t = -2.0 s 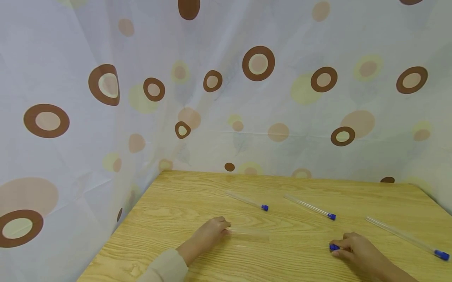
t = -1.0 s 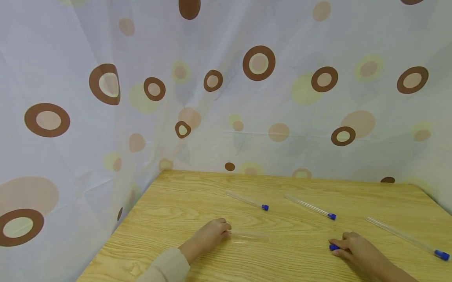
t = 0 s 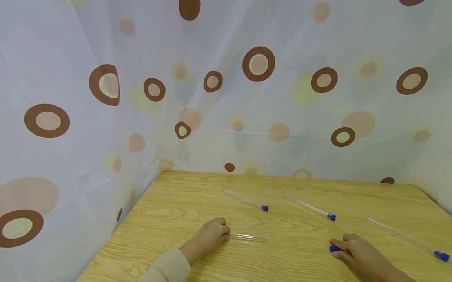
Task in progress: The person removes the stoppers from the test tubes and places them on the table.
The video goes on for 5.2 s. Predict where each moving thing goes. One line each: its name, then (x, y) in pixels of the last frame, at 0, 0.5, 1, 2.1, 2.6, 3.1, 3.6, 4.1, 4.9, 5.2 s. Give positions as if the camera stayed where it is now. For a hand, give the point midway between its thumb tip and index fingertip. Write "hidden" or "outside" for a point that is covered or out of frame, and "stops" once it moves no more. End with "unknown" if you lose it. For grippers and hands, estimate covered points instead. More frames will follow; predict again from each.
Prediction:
blue stopper: (335, 248) (334, 249) (334, 248) (335, 249) (335, 249) (333, 244) (328, 241) (331, 243) (341, 252) (341, 252)

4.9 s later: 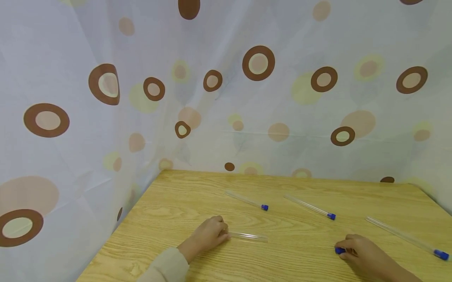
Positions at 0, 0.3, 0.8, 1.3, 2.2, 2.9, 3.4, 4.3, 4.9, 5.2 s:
left hand: (233, 231) (233, 233) (233, 233) (233, 228) (237, 211) (237, 206) (237, 203) stops
right hand: (337, 248) (337, 248) (337, 248) (331, 237) (305, 220) (290, 212) (281, 211) (272, 205) (266, 206) (265, 205)

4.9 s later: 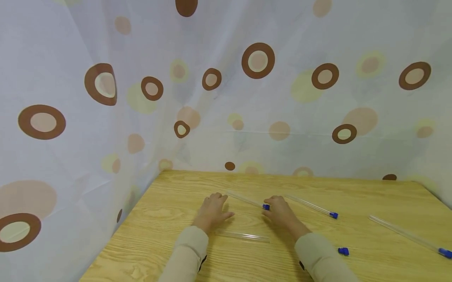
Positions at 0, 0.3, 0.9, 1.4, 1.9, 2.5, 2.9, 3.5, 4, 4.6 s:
clear glass test tube: (246, 200) (246, 200) (246, 200) (246, 200) (246, 202) (246, 207) (247, 208) (247, 207) (248, 207) (252, 209)
left hand: (236, 203) (235, 203) (238, 204) (242, 203) (243, 201) (243, 204) (242, 206) (240, 205) (241, 205) (245, 207)

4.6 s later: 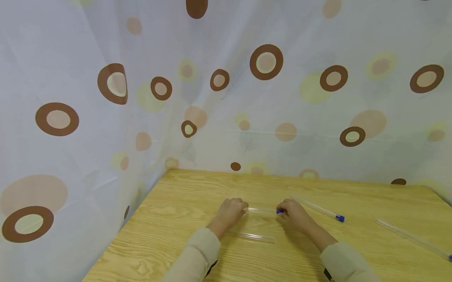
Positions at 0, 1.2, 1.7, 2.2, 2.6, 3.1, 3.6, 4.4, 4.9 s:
clear glass test tube: (257, 210) (263, 220) (267, 226) (271, 230) (272, 233) (273, 236) stops
blue stopper: (280, 211) (290, 222) (296, 229) (300, 232) (303, 236) (305, 239) stops
left hand: (250, 208) (257, 217) (260, 222) (263, 228) (265, 230) (266, 231) (267, 231) (265, 232) (266, 235)
right hand: (281, 211) (289, 221) (295, 229) (299, 232) (301, 234) (302, 239) stops

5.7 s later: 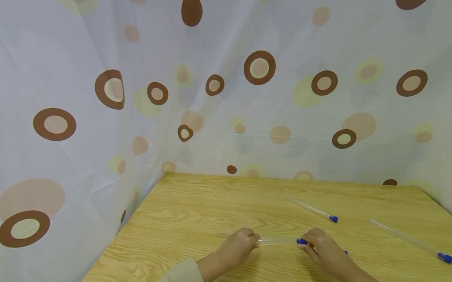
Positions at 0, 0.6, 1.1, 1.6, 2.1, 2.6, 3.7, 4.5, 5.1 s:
clear glass test tube: (270, 241) (269, 238) (269, 238) (269, 237) (270, 235) (268, 234) (254, 227) (247, 223) (244, 222)
blue stopper: (302, 241) (302, 242) (302, 242) (303, 238) (304, 238) (307, 236) (324, 231) (337, 232) (340, 232)
left hand: (263, 239) (262, 235) (262, 235) (262, 234) (263, 231) (262, 230) (250, 223) (242, 219) (241, 219)
right hand: (300, 241) (301, 242) (302, 242) (302, 239) (303, 239) (305, 235) (321, 231) (334, 230) (337, 231)

